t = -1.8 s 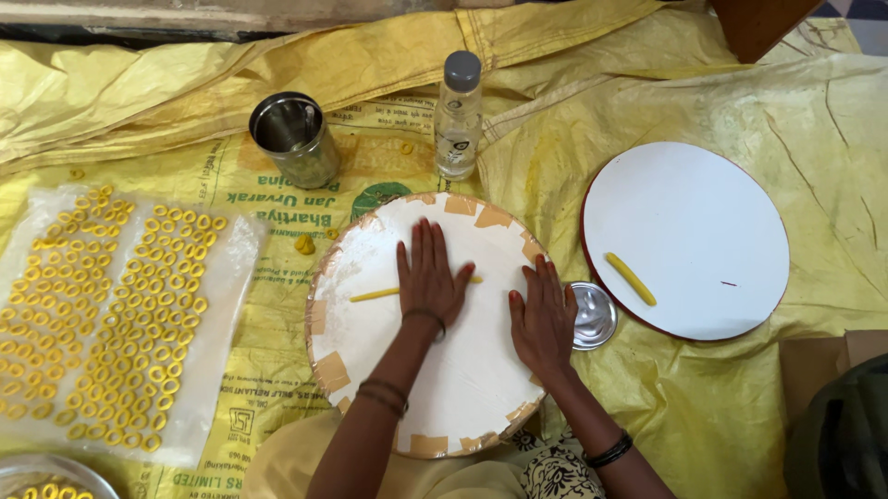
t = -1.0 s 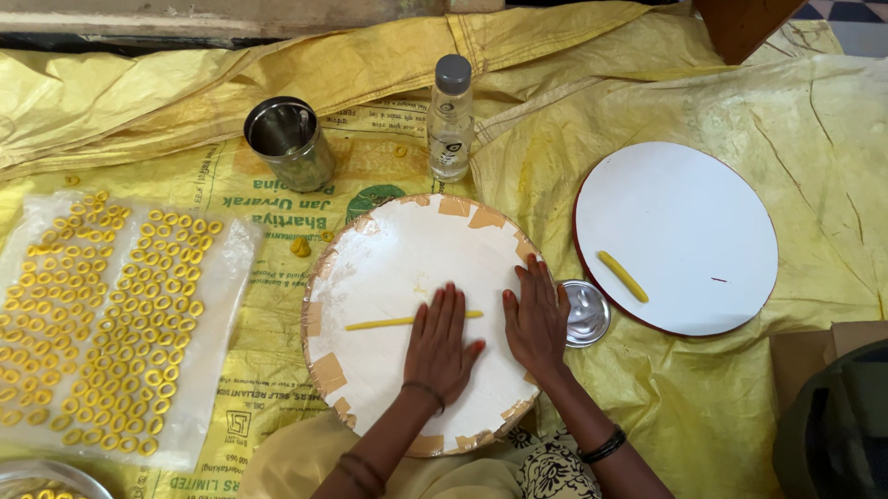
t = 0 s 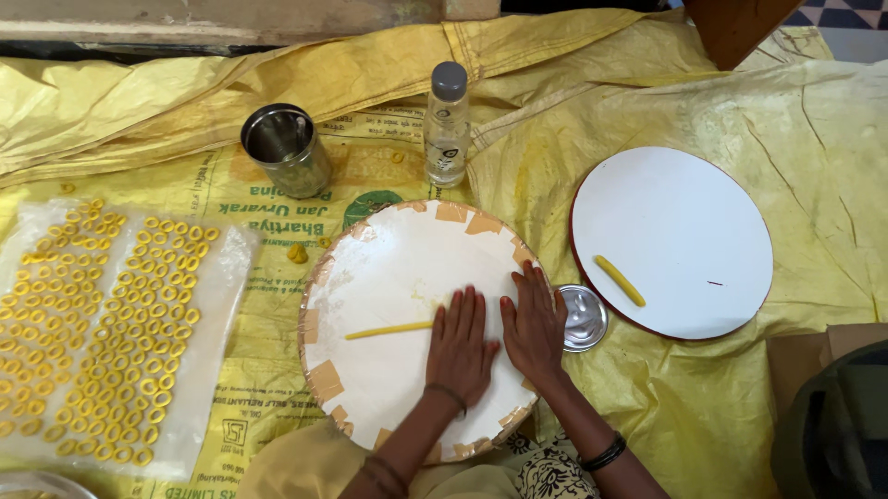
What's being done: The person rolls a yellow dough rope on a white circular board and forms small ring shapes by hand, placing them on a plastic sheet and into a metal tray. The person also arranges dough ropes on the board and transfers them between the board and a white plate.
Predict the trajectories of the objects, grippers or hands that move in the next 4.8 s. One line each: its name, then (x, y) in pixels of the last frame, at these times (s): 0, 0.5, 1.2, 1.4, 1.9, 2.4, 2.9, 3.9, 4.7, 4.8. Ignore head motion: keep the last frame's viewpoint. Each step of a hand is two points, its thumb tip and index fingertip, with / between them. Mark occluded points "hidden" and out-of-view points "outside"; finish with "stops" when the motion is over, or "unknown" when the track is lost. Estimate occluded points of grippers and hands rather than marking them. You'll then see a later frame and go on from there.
long yellow dough rope: (415, 326) (416, 283) (421, 279) (422, 272) (424, 328) (422, 274) (430, 332) (435, 331) (431, 293) (434, 311)
left hand: (497, 339)/(475, 292) (499, 254)/(471, 213) (503, 249)/(475, 208) (504, 233)/(474, 194) (514, 359)/(498, 305) (493, 223)/(461, 185) (495, 379)/(469, 321) (497, 377)/(466, 317) (457, 291)/(428, 246) (461, 333)/(434, 283)
right hand: (508, 301)/(518, 276) (511, 299)/(519, 274) (519, 290)/(529, 264) stops

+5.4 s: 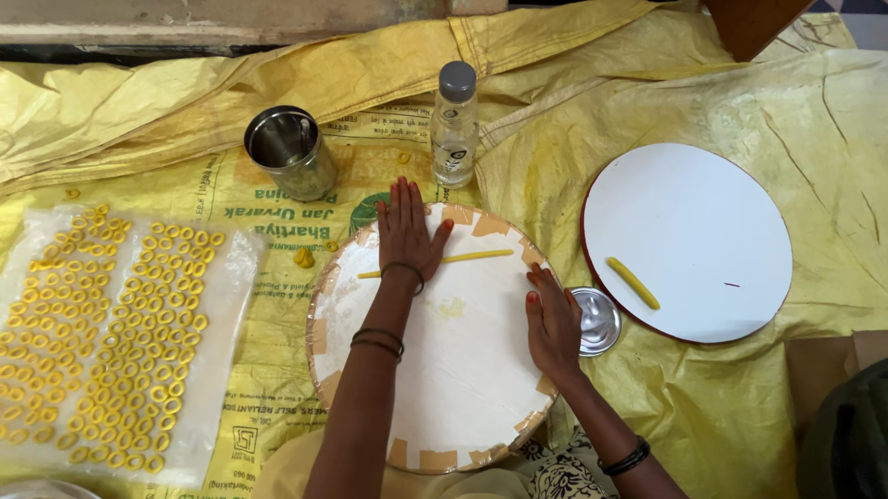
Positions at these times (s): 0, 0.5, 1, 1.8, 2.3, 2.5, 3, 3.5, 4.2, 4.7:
long yellow dough rope: (436, 261) (446, 327) (432, 273) (440, 329) (424, 280) (429, 309) (430, 315) (426, 295) (429, 293) (434, 329)
left hand: (451, 223)/(411, 185) (472, 360)/(438, 306) (435, 248)/(400, 208) (431, 332)/(396, 287) (406, 247)/(371, 210) (418, 304)/(391, 260) (490, 307)/(457, 261) (491, 278)/(471, 232) (511, 247)/(470, 208) (536, 345)/(518, 290)
right hand: (532, 293)/(534, 268) (534, 293)/(535, 266) (532, 292)/(532, 270) (533, 291)/(532, 268) (530, 294)/(530, 271) (528, 293)/(529, 270) (526, 294)/(528, 270) (530, 292)/(526, 272) (575, 291)/(543, 267) (588, 287)/(550, 265)

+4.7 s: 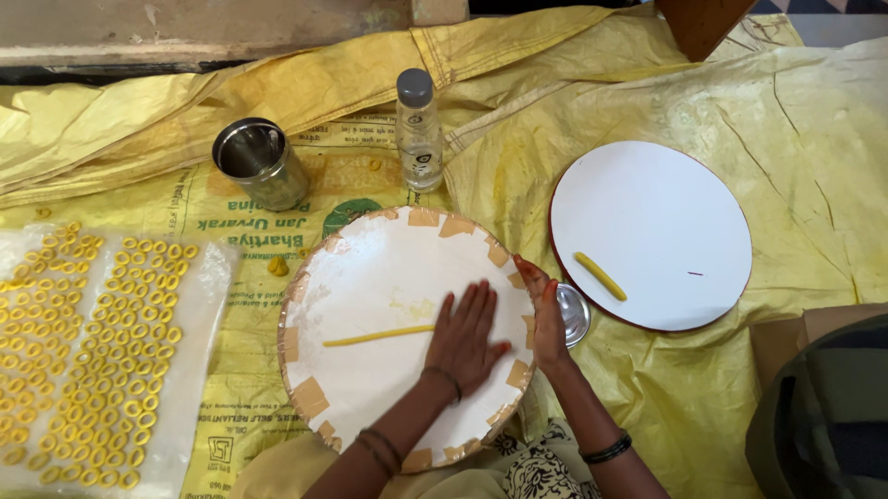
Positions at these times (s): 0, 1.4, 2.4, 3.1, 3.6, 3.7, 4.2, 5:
long yellow dough rope: (408, 330) (408, 297) (408, 297) (408, 297) (408, 297) (408, 297) (407, 282) (408, 328)
left hand: (509, 341)/(489, 288) outside/(563, 475) outside/(532, 494) (514, 466)/(510, 460) (498, 405)/(470, 364) (493, 373)/(456, 330) (493, 267)/(457, 230) (511, 369)/(480, 315)
right hand: (555, 281)/(519, 262) (555, 422)/(521, 381) outside (523, 299)/(523, 285) (526, 283)/(525, 268) (533, 279)/(534, 264) (536, 267)/(542, 250) (511, 268)/(516, 258)

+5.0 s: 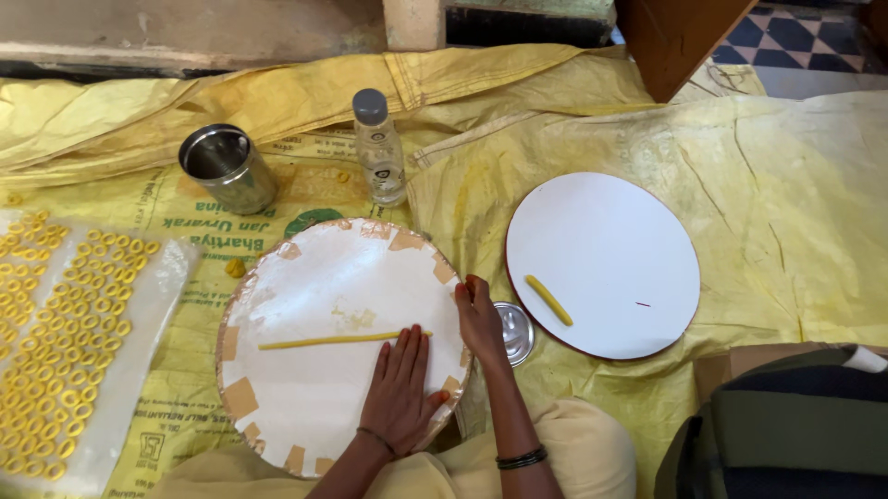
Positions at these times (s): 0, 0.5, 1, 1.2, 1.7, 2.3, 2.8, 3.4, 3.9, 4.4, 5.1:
long yellow dough rope: (346, 338) (350, 275) (346, 333) (346, 323) (350, 275) (343, 329) (346, 270) (342, 336) (339, 287) (342, 359) (339, 311)
left hand: (446, 387)/(421, 331) (447, 256)/(414, 216) (451, 376)/(427, 325) (456, 352)/(428, 303) (424, 249)/(391, 212) (418, 367)/(387, 315) (415, 246)/(382, 208) (402, 352)/(373, 303) (387, 244)/(352, 207) (408, 382)/(372, 331) (344, 302)/(298, 276)
right hand: (460, 287)/(469, 278) (469, 279)/(475, 272) (465, 280)/(469, 274) (466, 279)/(469, 274) (471, 274)/(471, 270) (469, 276)/(470, 272) (470, 272)/(469, 268) (466, 275)/(467, 272) stops

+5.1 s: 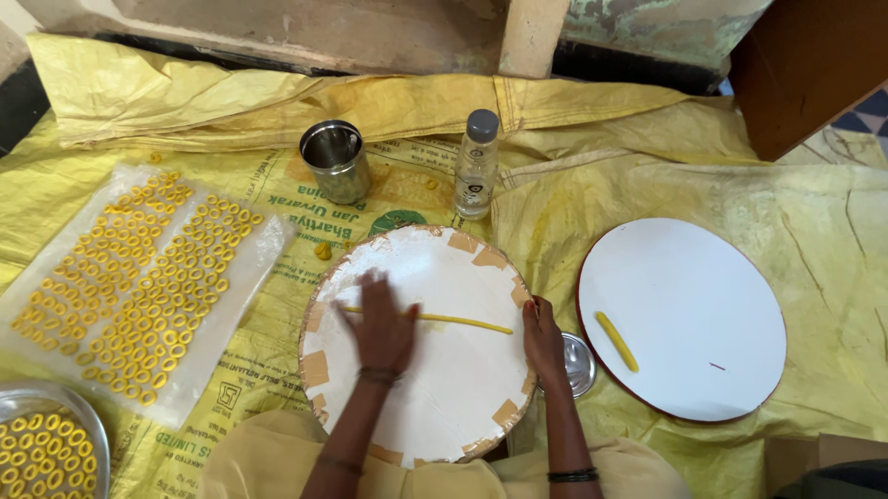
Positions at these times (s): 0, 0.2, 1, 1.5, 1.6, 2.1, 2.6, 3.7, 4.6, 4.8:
long yellow dough rope: (427, 316) (442, 342) (442, 342) (442, 342) (442, 342) (454, 335) (456, 301) (450, 293) stops
round white board with taped rim: (419, 345) (420, 341) (435, 346) (454, 347) (453, 347) (450, 355) stops
left hand: (416, 306)/(380, 274) (356, 347)/(303, 328) (362, 383)/(334, 360) (381, 394)/(348, 368) (380, 391)/(333, 364) (471, 331)/(449, 285) (476, 272)/(448, 231) (459, 267)/(431, 227) (437, 275)/(411, 234) (436, 278)/(410, 238)
right hand: (530, 302)/(533, 298) (532, 300)/(535, 298) (541, 296)/(542, 297) (563, 305)/(569, 309) (561, 305)/(573, 302) (530, 317)/(545, 300) (524, 311)/(535, 296) (531, 307)/(536, 297) (545, 307)/(547, 297) (540, 306)/(542, 296)

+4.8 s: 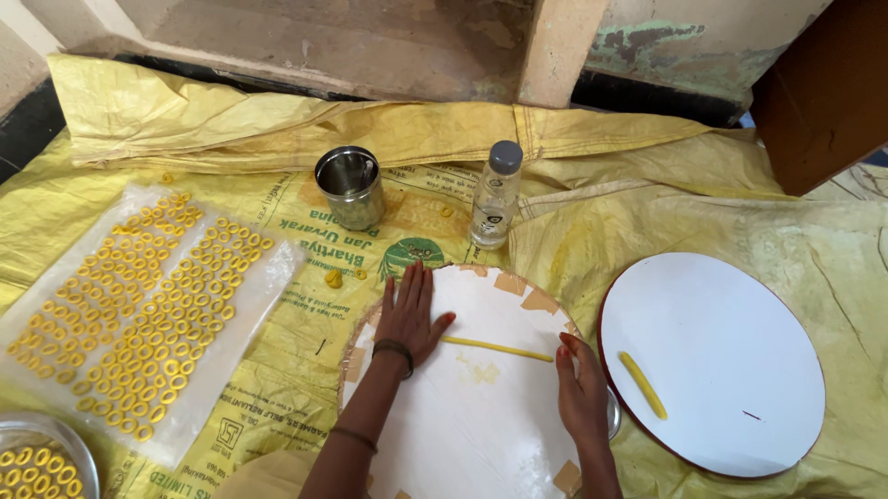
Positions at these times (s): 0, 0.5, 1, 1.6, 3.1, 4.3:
long yellow dough rope: (468, 342) (459, 411) (462, 329) (455, 412) (431, 392) (436, 405)
round white board with taped rim: (466, 399) (466, 399) (466, 399) (464, 398) (448, 380) (442, 385)
left hand: (452, 313)/(425, 270) (436, 434)/(417, 374) (440, 294)/(412, 252) (428, 430)/(407, 371) (441, 368)/(417, 321) (501, 425)/(482, 365)

